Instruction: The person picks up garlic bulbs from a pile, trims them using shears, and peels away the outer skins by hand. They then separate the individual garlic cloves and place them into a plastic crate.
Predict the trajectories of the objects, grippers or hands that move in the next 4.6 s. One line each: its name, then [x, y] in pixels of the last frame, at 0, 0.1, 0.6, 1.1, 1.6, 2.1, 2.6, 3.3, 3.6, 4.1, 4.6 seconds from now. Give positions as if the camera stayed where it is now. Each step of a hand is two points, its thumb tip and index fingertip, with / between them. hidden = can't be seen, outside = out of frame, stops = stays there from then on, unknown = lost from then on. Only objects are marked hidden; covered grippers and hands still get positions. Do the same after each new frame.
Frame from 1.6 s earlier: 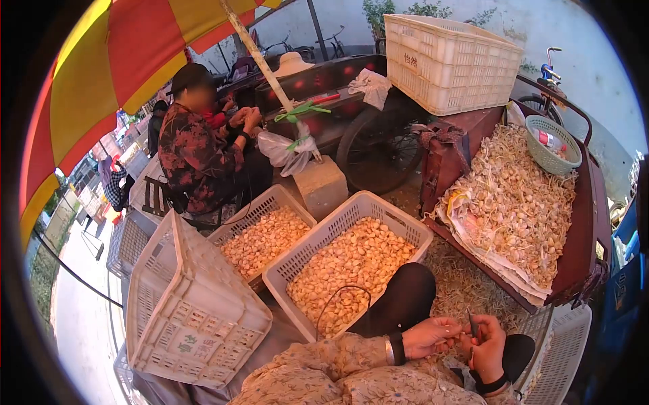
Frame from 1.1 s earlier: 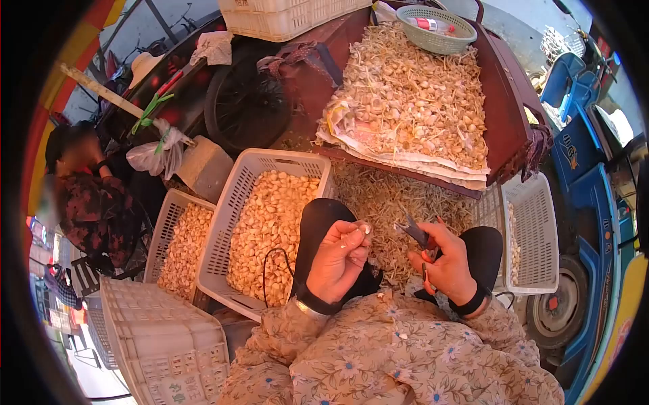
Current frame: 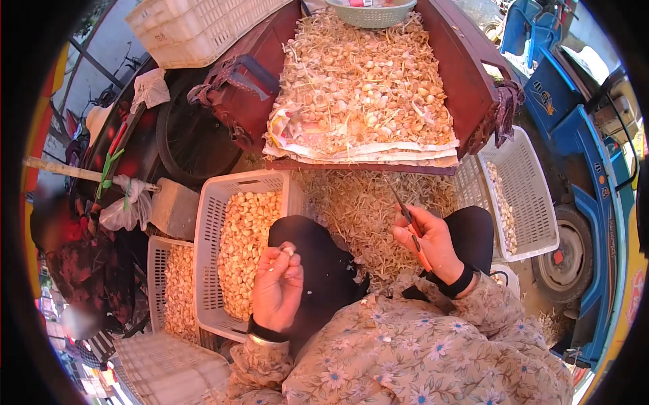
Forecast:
orange-handled shears: [411, 223] [419, 204] [428, 140] [424, 135] [403, 148] [391, 132] [406, 126] [417, 133] [404, 142] [396, 147] [385, 164]
small garlic bulb: [288, 250] [240, 252] hidden hidden hidden hidden hidden hidden hidden hidden hidden
small garlic bulb: hidden hidden hidden [367, 120] [372, 127] [362, 115] [353, 126] hidden hidden hidden hidden
small garlic bulb: hidden hidden hidden hidden hidden hidden hidden hidden [365, 146] [359, 140] [347, 150]
left hand: [282, 257]/[277, 253] [238, 256]/[232, 248] [351, 126]/[352, 120] [370, 123]/[368, 116] [373, 131]/[372, 120] [363, 116]/[363, 110] [352, 120]/[353, 118] [371, 145]/[368, 135] [371, 130]/[374, 129] [366, 135]/[365, 127] [351, 149]/[352, 142]
right hand: [395, 231]/[398, 212] [406, 210]/[409, 195] [420, 134]/[418, 132] [413, 136]/[413, 133] [399, 158]/[402, 138] [388, 143]/[387, 134] [402, 118]/[394, 127] [411, 125]/[405, 133] [393, 144]/[393, 143] [394, 162]/[396, 137] [382, 176]/[377, 164]

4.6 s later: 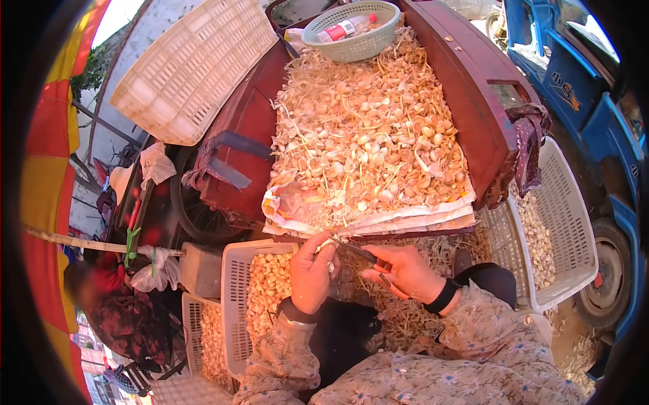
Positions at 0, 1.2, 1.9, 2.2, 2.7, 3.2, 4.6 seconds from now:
orange-handled shears: [372, 259] [422, 216] [418, 218] [420, 223] [423, 224] [428, 216] [389, 236]
left hand: [332, 246]/[334, 234] [359, 205]/[356, 200] [366, 200]/[367, 191] [362, 202]/[366, 195] [339, 84]/[339, 78] [368, 200]/[371, 190] [357, 225]/[352, 214]
right hand: [366, 276]/[364, 258] [413, 210]/[409, 208] [406, 215]/[406, 212] [408, 223]/[407, 222] [411, 227]/[411, 219] [416, 214]/[415, 210] [390, 253]/[392, 225]

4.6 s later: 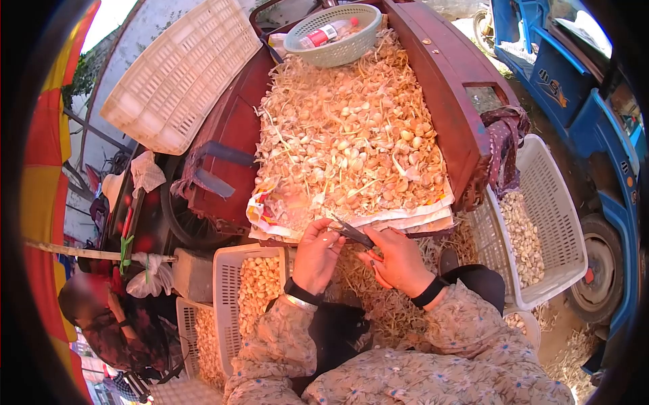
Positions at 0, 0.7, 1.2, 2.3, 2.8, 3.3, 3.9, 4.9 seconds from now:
orange-handled shears: [365, 241] [360, 255] [396, 227] [368, 241] [371, 249] [374, 251] [409, 219] [372, 242]
small garlic bulb: [334, 227] [320, 257] hidden hidden hidden hidden hidden hidden
small garlic bulb: hidden hidden hidden [333, 228] [335, 241] [338, 242] hidden hidden
left hand: [333, 231]/[329, 220] [320, 257]/[315, 251] [260, 274]/[255, 262] [338, 232]/[335, 214] [341, 247]/[333, 217] [341, 249]/[332, 218] [342, 209]/[338, 209] [334, 214]/[334, 212]
right hand: [366, 257]/[368, 230] [353, 268]/[353, 261] [384, 226]/[385, 225] [364, 258]/[367, 238] [372, 265]/[371, 242] [373, 269]/[374, 248] [400, 217]/[395, 216] [373, 255]/[376, 239]

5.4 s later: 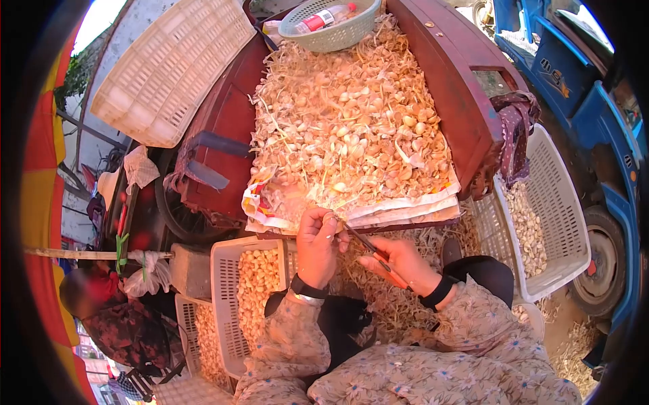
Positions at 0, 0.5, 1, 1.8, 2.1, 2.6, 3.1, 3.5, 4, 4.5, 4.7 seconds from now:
orange-handled shears: [372, 249] [374, 238] [359, 251] [402, 206] [402, 200] [388, 216] [372, 229] [362, 250] [322, 313] [372, 230] [387, 210]
small garlic bulb: [334, 223] [342, 245] [335, 261] hidden hidden hidden hidden hidden hidden hidden hidden
small garlic bulb: hidden hidden hidden hidden [343, 187] [337, 210] [336, 222] [323, 243] [286, 320] hidden hidden
left hand: [332, 219]/[330, 215] [338, 243]/[334, 236] [336, 256]/[332, 254] [258, 240]/[256, 240] [348, 192]/[344, 184] [336, 203]/[339, 199] [339, 231]/[335, 214] [331, 253]/[325, 232] [295, 325]/[285, 319] [249, 271]/[245, 265] [288, 179]/[285, 167]
right hand: [363, 260]/[363, 255] [353, 256]/[356, 224] [343, 269]/[341, 240] [379, 216]/[385, 197] [382, 210]/[386, 192] [372, 226]/[377, 213] [380, 241]/[375, 219] [367, 260]/[362, 239] [330, 321]/[322, 306] [355, 241]/[359, 229] [370, 218]/[374, 209]

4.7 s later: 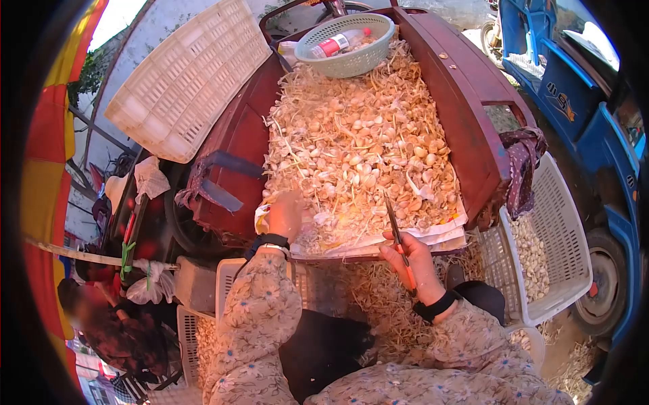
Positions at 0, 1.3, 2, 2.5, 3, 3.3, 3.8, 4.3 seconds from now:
orange-handled shears: [398, 241] [389, 248] [380, 250] [365, 258] [379, 259] [395, 240] [389, 246] [375, 256]
small garlic bulb: hidden hidden [318, 232] [332, 242] [317, 253] hidden hidden hidden
left hand: [300, 204]/[298, 192] [295, 229]/[300, 219] [311, 221]/[317, 217] [328, 240]/[336, 239] [310, 250]/[310, 247] [309, 229]/[311, 224] [326, 231]/[318, 227] [349, 276]/[344, 274]
right hand: [381, 248]/[385, 239] [371, 254]/[376, 245] [366, 261]/[371, 254] [365, 271]/[368, 253] [364, 268]/[368, 257] [380, 242]/[382, 238] [373, 252]/[377, 244] [357, 272]/[357, 251]

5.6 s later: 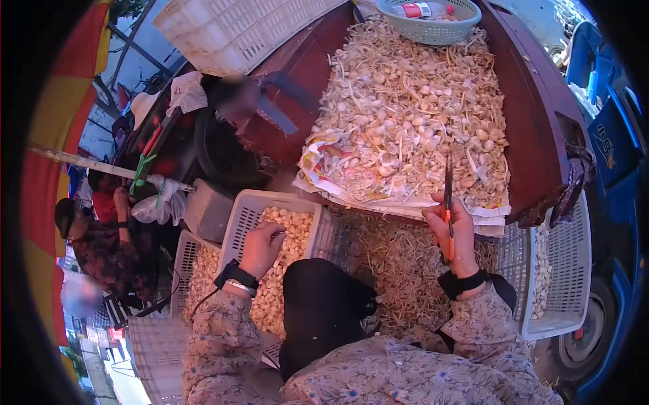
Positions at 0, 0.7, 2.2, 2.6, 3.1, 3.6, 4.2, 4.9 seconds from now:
orange-handled shears: [447, 208] [442, 209] [409, 248] [439, 231] [451, 222] [449, 214] [432, 222] [418, 238]
small garlic bulb: hidden hidden [376, 229] [345, 234] hidden hidden hidden hidden
small garlic bulb: hidden hidden hidden hidden hidden hidden [381, 184] [386, 221]
left hand: [284, 236]/[284, 230] [389, 177]/[387, 164] [378, 231]/[375, 220] [347, 233]/[342, 223] [251, 289]/[245, 281] [378, 165]/[378, 157] [380, 185]/[378, 172] [391, 229]/[388, 200]
right hand: [428, 214]/[434, 197] [426, 214]/[430, 201] [406, 262]/[408, 245] [429, 234]/[422, 231] [442, 226]/[436, 222] [440, 217]/[437, 213] [423, 235]/[432, 220] [418, 251]/[424, 231]

